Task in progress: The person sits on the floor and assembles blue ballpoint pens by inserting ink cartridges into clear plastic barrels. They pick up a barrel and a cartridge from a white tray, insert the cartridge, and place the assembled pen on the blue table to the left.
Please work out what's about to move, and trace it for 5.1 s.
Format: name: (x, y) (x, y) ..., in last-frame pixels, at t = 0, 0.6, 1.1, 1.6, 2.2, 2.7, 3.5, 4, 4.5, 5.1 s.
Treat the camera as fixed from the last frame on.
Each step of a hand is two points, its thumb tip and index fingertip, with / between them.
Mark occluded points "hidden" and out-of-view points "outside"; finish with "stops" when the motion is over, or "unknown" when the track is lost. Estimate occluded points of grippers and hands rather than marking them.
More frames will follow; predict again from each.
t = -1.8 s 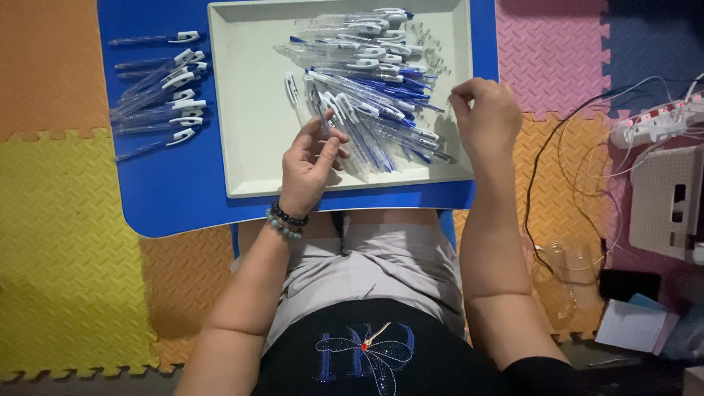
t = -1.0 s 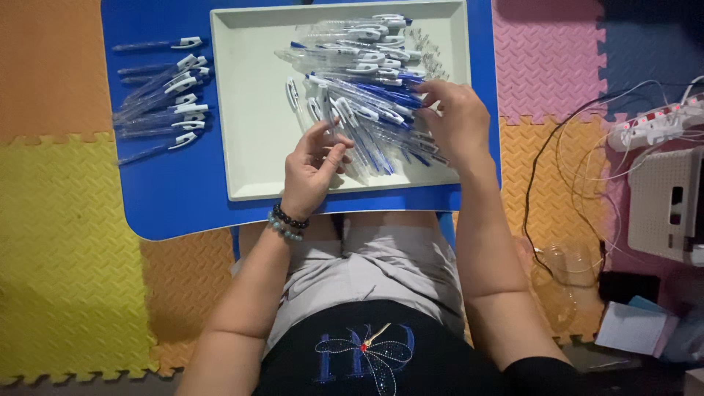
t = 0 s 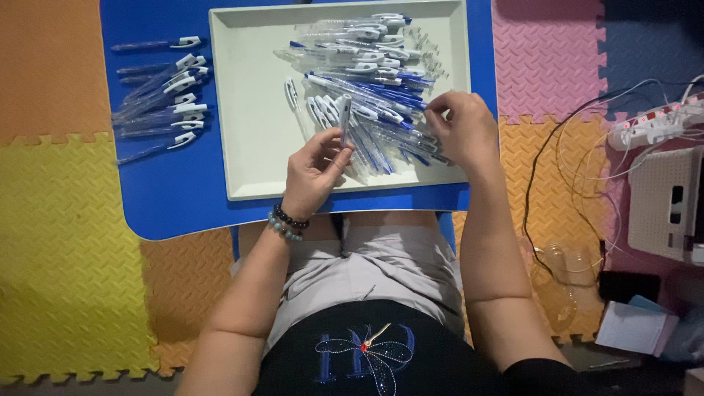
clear pen barrel with white clip: (341, 134) (356, 138) (355, 135) (358, 137) (360, 138) (360, 138) (358, 136) stops
blue pen plunger: (418, 110) (396, 114) (405, 97) (410, 76) (397, 87) (393, 90) (383, 96) stops
left hand: (349, 152)/(345, 131) (358, 154)/(356, 133) (354, 155)/(354, 134) (356, 157)/(358, 137) (357, 159)/(359, 139) (357, 160)/(360, 139) (355, 158)/(357, 136) stops
right hand: (428, 114)/(429, 110) (399, 126)/(387, 105) (410, 97)/(399, 80) (402, 79)/(412, 59) (389, 78)/(406, 69) (385, 85)/(397, 71) (384, 87)/(382, 73) (388, 86)/(380, 89) (378, 94)/(377, 98) (380, 94)/(381, 104)

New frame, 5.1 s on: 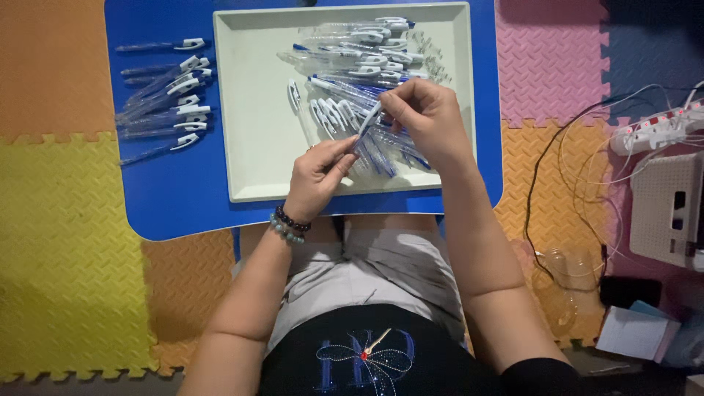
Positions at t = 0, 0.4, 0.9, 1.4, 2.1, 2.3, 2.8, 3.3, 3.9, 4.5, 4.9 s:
clear pen barrel with white clip: (359, 136) (358, 134) (358, 136) (241, 126) (171, 159) stops
clear pen barrel with white clip: (300, 116) (300, 116) (300, 116) (300, 116) (300, 116) (300, 116) (296, 120) (358, 139) (355, 141) (351, 139) (344, 133)
blue pen plunger: (383, 98) (382, 96) (384, 99) (263, 99) (212, 151) stops
left hand: (354, 155)/(357, 136) (354, 155)/(357, 136) (353, 158)/(358, 142) (244, 140)/(237, 125) (166, 171)/(168, 131) (189, 148)/(188, 119) (296, 135)/(278, 108) (355, 153)/(356, 136) (351, 153)/(352, 136) (347, 150)/(347, 133) (343, 147)/(343, 129)
right hand: (383, 97)/(383, 106) (385, 94)/(381, 95) (387, 90)/(388, 95) (416, 97)/(413, 89) (453, 119)/(454, 117) (441, 132)/(438, 126) (445, 115)/(446, 102) (404, 101)/(410, 93) (387, 110)/(393, 102) (401, 110)/(400, 103) (411, 158)/(414, 159)

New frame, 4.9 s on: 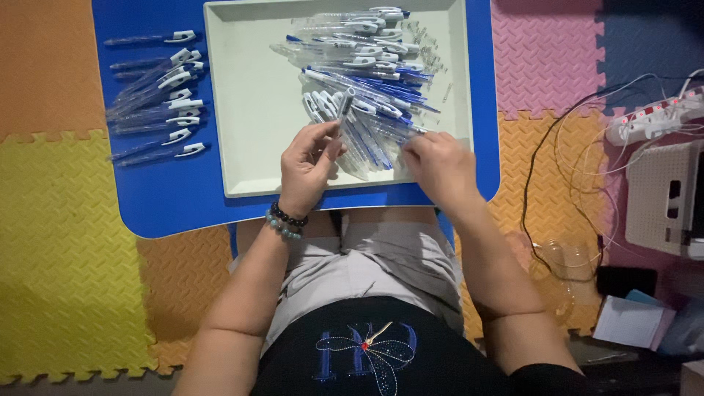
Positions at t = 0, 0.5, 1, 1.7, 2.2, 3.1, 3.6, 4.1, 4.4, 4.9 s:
clear pen barrel with white clip: (339, 123) (339, 120) (345, 125) (350, 133) (351, 132) (339, 127) (346, 132) stops
blue ink cartridge: hidden (423, 139) (438, 86) (410, 68) (384, 97) hidden hidden hidden hidden hidden
blue pen plunger: hidden hidden hidden hidden hidden (412, 146) (421, 112) (390, 98) (383, 99) (384, 100)
left hand: (339, 140)/(339, 122) (337, 140)/(336, 119) (340, 141)/(342, 122) (345, 149)/(347, 133) (345, 149)/(347, 133) (340, 143)/(338, 120) (342, 147)/(344, 129) (343, 151)/(348, 134) stops
right hand: (408, 151)/(411, 151) (418, 158)/(423, 156) (433, 127)/(438, 96) (387, 92)/(441, 31) (378, 102)/(398, 75) (422, 152)/(420, 149) (420, 120)/(428, 95) (388, 98)/(398, 77) (381, 102)/(391, 82) (379, 101)/(394, 86)

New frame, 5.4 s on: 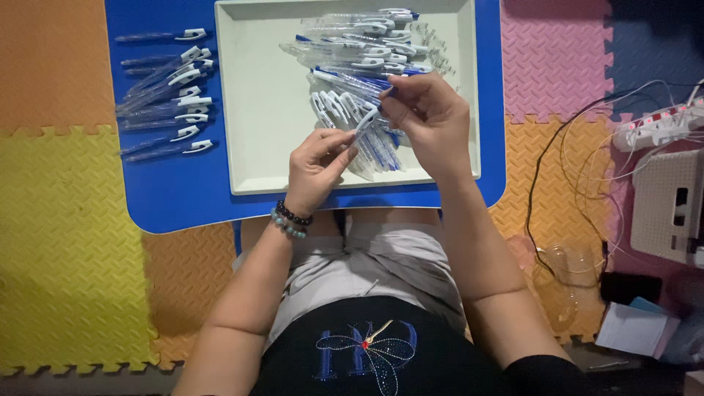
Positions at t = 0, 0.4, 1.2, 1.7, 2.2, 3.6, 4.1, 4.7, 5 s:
clear pen barrel with white clip: (356, 132) (356, 133) (355, 132) (349, 138) (156, 103) hidden hidden hidden hidden
clear pen barrel with white clip: hidden hidden hidden hidden hidden (330, 130) (325, 135) (366, 142) (366, 145)
blue pen plunger: (386, 95) (385, 101) (383, 105) (375, 113) (200, 87) hidden hidden hidden hidden
left hand: (355, 150)/(354, 133) (356, 147)/(353, 128) (355, 145)/(353, 129) (351, 147)/(351, 131) (160, 106)/(160, 90) (350, 139)/(327, 122) (332, 143)/(309, 109) (369, 151)/(371, 128) (372, 155)/(373, 131)
right hand: (385, 102)/(391, 85) (391, 95)/(388, 87) (384, 104)/(381, 99) (377, 115)/(374, 100) (419, 110)/(418, 101) (439, 120)/(441, 116) (446, 106)/(443, 94) (396, 116)/(401, 108) (395, 120)/(395, 112)

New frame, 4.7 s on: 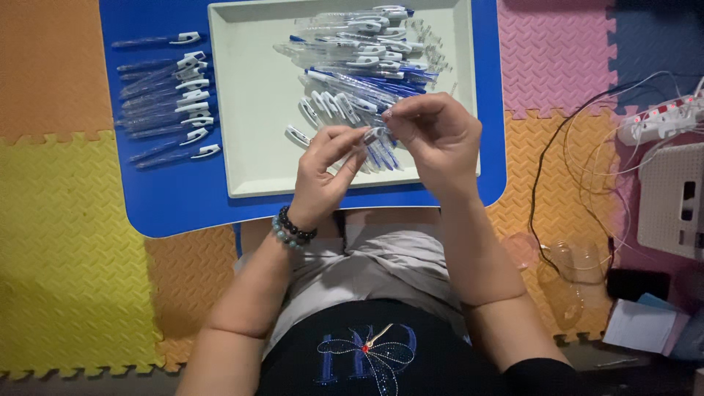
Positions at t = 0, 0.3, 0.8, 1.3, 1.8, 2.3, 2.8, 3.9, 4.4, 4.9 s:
clear pen barrel with white clip: (361, 143) (361, 147) (356, 137) (326, 121) (328, 117) (355, 132) (361, 144) (350, 130) (352, 130) (356, 132)
blue ink cartridge: hidden hidden hidden (418, 102) (426, 103) (452, 77) (418, 100) hidden hidden hidden
blue pen plunger: hidden hidden hidden hidden hidden hidden hidden hidden (396, 133) (378, 141)
left hand: (364, 152)/(365, 129) (368, 156)/(367, 132) (361, 145)/(362, 119) (328, 134)/(316, 106) (329, 135)/(321, 108) (347, 149)/(350, 130) (354, 157)/(358, 141) (343, 142)/(347, 120) (346, 142)/(348, 120) (350, 144)/(353, 122)
right hand: (390, 117)/(394, 109) (388, 120)/(388, 113) (414, 101)/(414, 97) (440, 108)/(440, 105) (434, 94)/(440, 90) (510, 61)/(508, 64) (460, 77)/(464, 73) (399, 144)/(404, 142) (398, 145)/(397, 129) (394, 142)/(398, 123)

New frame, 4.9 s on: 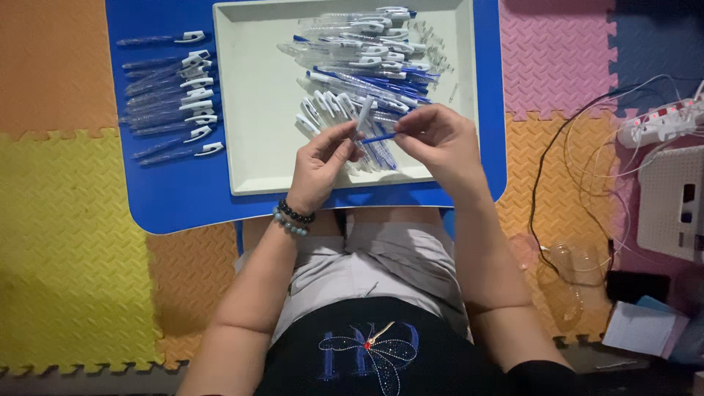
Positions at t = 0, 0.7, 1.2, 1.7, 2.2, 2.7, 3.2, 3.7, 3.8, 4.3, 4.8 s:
clear pen barrel with white clip: (357, 130) (362, 136) (366, 139) (366, 142) (367, 141) (367, 139) (366, 134) stops
blue pen plunger: (380, 139) (408, 97) (397, 105) (395, 108) (401, 103) (401, 99) (395, 91) stops
left hand: (352, 142)/(355, 120) (354, 149)/(362, 131) stops
right hand: (395, 141)/(400, 122) (434, 85)/(452, 73) (411, 90)/(425, 79) (399, 100)/(406, 83) (412, 90)/(414, 79) (410, 87)/(410, 76) (402, 72)/(407, 68) (402, 77)/(400, 65) (399, 76)/(402, 68) (398, 71)/(401, 66) (391, 75)/(402, 71)

